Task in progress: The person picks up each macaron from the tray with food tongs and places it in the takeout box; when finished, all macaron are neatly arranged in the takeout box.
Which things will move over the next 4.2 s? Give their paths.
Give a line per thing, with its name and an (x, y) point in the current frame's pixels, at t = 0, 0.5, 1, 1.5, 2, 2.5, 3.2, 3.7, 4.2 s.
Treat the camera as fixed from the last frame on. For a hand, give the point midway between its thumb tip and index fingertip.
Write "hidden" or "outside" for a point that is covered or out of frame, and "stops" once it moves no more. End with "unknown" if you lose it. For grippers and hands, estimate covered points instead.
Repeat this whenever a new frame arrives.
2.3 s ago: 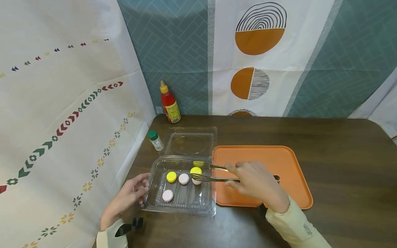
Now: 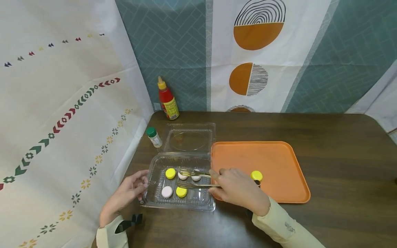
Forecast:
metal food tongs: (212, 181) (232, 178) (258, 178) (279, 184) (289, 189) (291, 193) (277, 182) (265, 172) (245, 166)
yellow macaron: (257, 176) (257, 176) (257, 176) (257, 176) (257, 176) (257, 176) (243, 170) (231, 162) (210, 159)
right hand: (209, 185) (228, 182) (253, 184) (270, 184) (279, 189) (284, 196) (269, 185) (257, 174) (238, 168)

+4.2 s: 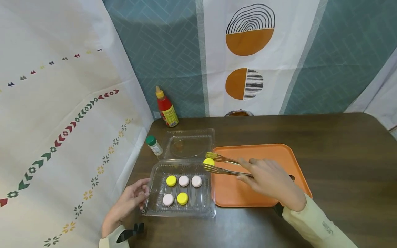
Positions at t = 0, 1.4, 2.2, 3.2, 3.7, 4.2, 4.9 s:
metal food tongs: (244, 169) (214, 187) (214, 189) (244, 176) (259, 177) (284, 173) (329, 175)
yellow macaron: (209, 164) (195, 197) (197, 198) stops
right hand: (236, 171) (217, 194) (218, 195) (238, 178) (255, 179) (282, 177) (326, 176)

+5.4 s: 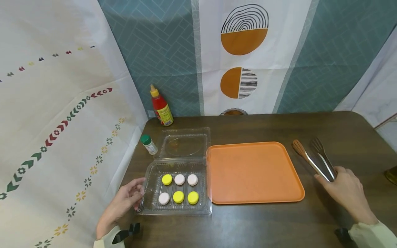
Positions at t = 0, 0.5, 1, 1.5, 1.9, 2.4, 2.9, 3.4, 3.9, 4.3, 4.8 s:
clear plastic takeout box lid: (185, 144) (185, 144) (185, 144) (185, 144) (185, 144) (185, 144) (185, 144) (185, 144) (183, 139) (179, 134) (174, 136)
right hand: (325, 173) (327, 176) (326, 178) (313, 161) (278, 148) (239, 137) (214, 148) (206, 156) (205, 156) (208, 151) (206, 155)

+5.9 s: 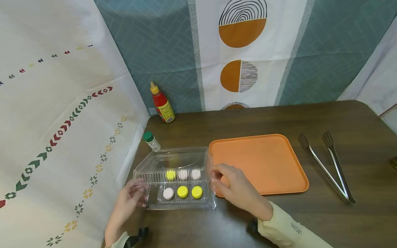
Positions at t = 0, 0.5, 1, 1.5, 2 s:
clear plastic takeout box lid: (176, 165) (177, 176) stops
left hand: (142, 185) (131, 193) (139, 199) stops
right hand: (209, 178) (210, 198) (212, 205) stops

